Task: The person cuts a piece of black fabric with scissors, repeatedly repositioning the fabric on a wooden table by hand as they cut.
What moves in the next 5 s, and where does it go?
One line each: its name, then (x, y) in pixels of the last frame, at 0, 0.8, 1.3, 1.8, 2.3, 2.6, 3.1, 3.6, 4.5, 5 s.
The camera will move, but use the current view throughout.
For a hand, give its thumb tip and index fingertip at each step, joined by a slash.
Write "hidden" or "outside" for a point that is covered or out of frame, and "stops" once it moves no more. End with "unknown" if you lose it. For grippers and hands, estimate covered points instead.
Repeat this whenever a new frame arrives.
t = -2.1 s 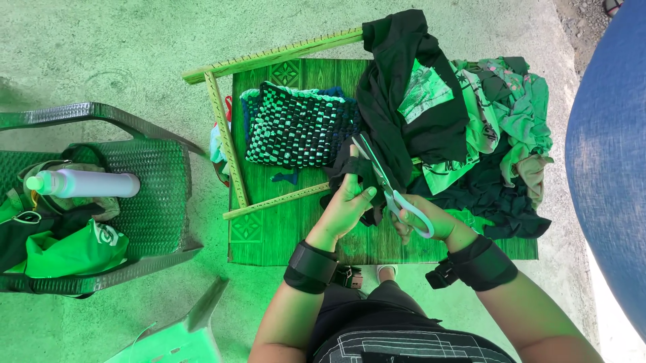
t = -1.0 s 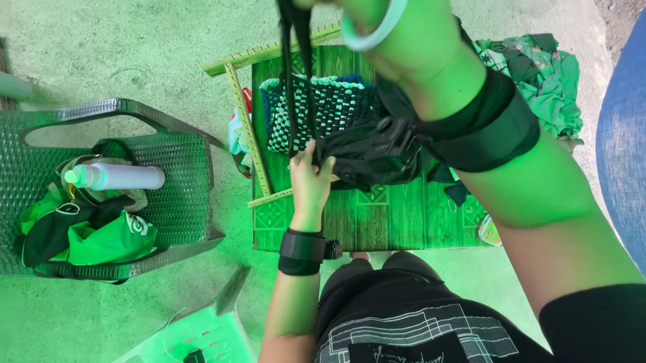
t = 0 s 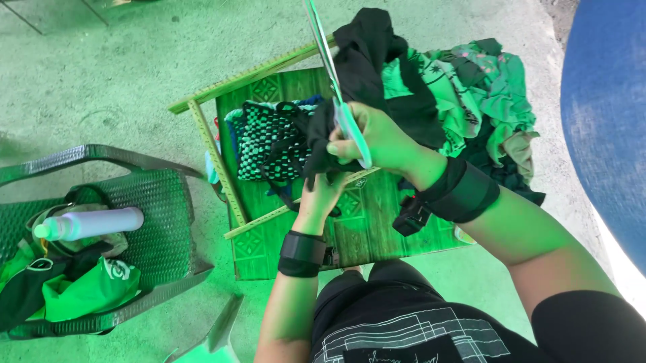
white-handled scissors: (337, 96) (371, 133) hidden hidden hidden (407, 133) (371, 160) (376, 181) (352, 187) (335, 189)
black printed T-shirt fabric: (373, 86) (313, 125) (352, 74) (213, 48) (347, 87) (327, 100) (344, 100) (344, 107) (339, 100) (341, 96)
left hand: (345, 170)/(330, 143) (254, 204)/(238, 193) (235, 186)/(230, 177) outside (302, 221)/(299, 213) (346, 215)/(350, 213) (326, 219)/(323, 221) (330, 205)/(324, 204) (347, 206)/(339, 209) (354, 221)/(358, 212)
right hand: (335, 149)/(338, 127) (389, 146)/(394, 131) (480, 40)/(502, 9) unknown

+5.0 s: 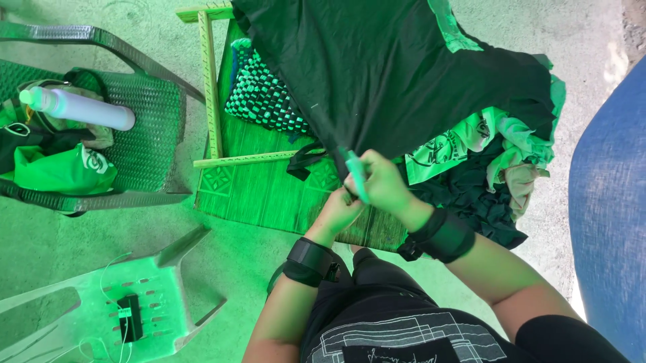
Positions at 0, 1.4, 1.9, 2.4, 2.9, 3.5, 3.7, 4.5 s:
white-handled scissors: (353, 166) hidden (376, 160) (399, 146) (394, 158) (416, 144) (405, 161) (391, 215)
black printed T-shirt fabric: (389, 71) (358, 20) (375, 67) (381, 72) (373, 76) (372, 83) (365, 80) (366, 81)
left hand: (360, 204)/(366, 196) (319, 182)/(299, 186) (365, 203)/(367, 202) (357, 196)/(359, 191) (350, 163)/(357, 160) (355, 182)/(355, 171) (354, 176)/(351, 162) (350, 173)/(346, 164)

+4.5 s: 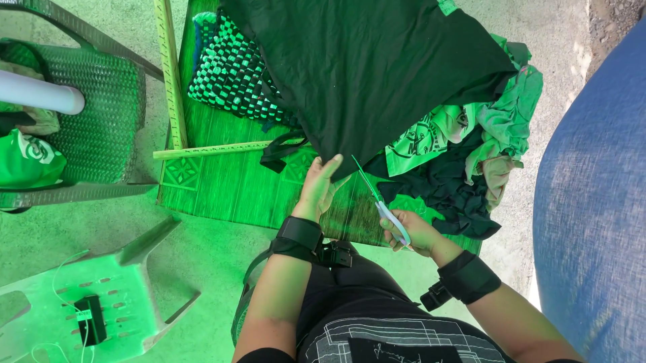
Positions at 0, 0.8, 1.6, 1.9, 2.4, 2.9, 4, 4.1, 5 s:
white-handled scissors: (380, 203) (373, 199) (391, 211) (382, 141) (347, 125) (344, 185) (390, 197) (386, 189) (384, 193)
black printed T-shirt fabric: (358, 66) (365, 66) (364, 60) (358, 61) (371, 53) (352, 55) (356, 64) stops
left hand: (339, 161)/(335, 152) (353, 172)/(345, 160) (340, 173)/(336, 161) (333, 171)/(336, 169) (335, 173)/(338, 173) (349, 152)/(341, 166) (331, 145)/(351, 143) (339, 154)/(354, 145) (317, 122)/(334, 125)
right hand: (381, 221)/(382, 226) (375, 213)/(375, 220) (401, 224)/(396, 229) (370, 174)/(380, 165) (344, 153)/(356, 151) (346, 199)/(352, 183) (396, 221)/(392, 216) (394, 215)/(385, 209) (386, 218)/(390, 216)

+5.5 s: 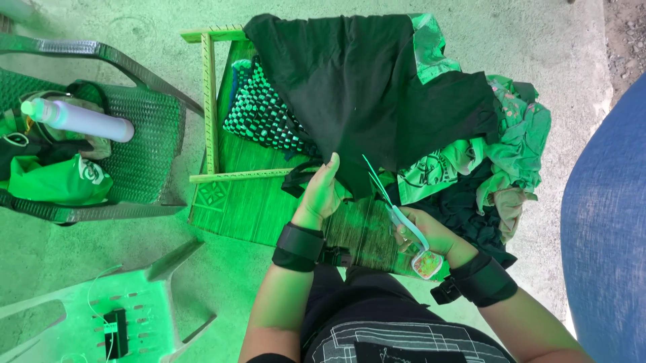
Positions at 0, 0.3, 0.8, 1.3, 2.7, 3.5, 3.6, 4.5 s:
white-handled scissors: (392, 206) (393, 197) (392, 193) (400, 200) (397, 227) (385, 213) (386, 212) (371, 190)
black printed T-shirt fabric: (368, 96) (378, 92) (378, 93) (383, 91) (372, 106) (361, 101) stops
left hand: (334, 154)/(358, 161) (344, 159)/(369, 164) (364, 176)/(376, 169) (337, 159)/(373, 159) (309, 153)/(333, 141) (298, 163)/(316, 149) (302, 165)/(320, 151) (346, 192)/(343, 160)
right hand: (396, 226)/(389, 223) (396, 221)/(386, 216) (397, 212)/(391, 217) (401, 224)/(402, 224) (402, 248)/(406, 240) (398, 239)/(396, 235) (395, 236)/(392, 232) (384, 213)/(375, 214)

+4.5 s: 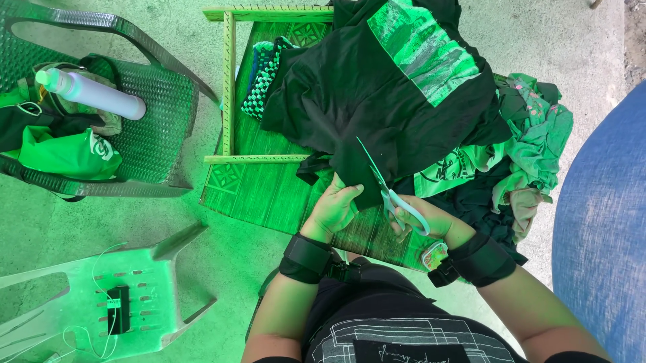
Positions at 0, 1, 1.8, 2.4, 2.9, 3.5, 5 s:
white-handled scissors: (385, 189) (405, 213) (398, 198) (396, 192) (394, 188) (401, 206) (401, 205)
black printed T-shirt fabric: (384, 99) (393, 99) (398, 100) (396, 102) stops
left hand: (360, 189)/(359, 157) (303, 119)/(342, 106) (317, 120)/(355, 112) (326, 133)/(362, 132) (330, 133)/(367, 135) (322, 126)/(335, 107) (338, 155)/(351, 151)
right hand: (397, 213)/(386, 213) (407, 233)/(404, 227) (400, 230)/(399, 219) (403, 222)/(399, 217) (397, 218)/(397, 212) (406, 233)/(404, 222) (404, 230)/(404, 224)

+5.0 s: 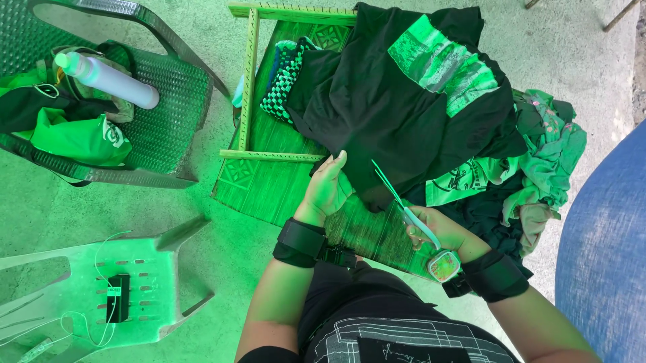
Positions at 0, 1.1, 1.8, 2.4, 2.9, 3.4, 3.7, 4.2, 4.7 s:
white-handled scissors: (404, 208) (404, 210) (397, 194) (398, 199) (404, 207) (403, 207) (402, 203) (412, 205) (404, 194)
left hand: (344, 155)/(357, 152) (324, 135)/(346, 131) (351, 156)/(357, 146) (329, 129)/(352, 127) (343, 140)/(344, 123) (324, 155)/(331, 150) (345, 170)/(349, 162) (339, 143)/(357, 139) (341, 151)/(357, 153)
right hand: (405, 232)/(405, 227) (405, 236)/(408, 229) (399, 222)/(397, 218) (400, 222)/(402, 220) (403, 230)/(413, 228) (403, 229)/(414, 227) (401, 228)/(413, 226) (410, 230)/(414, 225) (415, 222)/(412, 217)

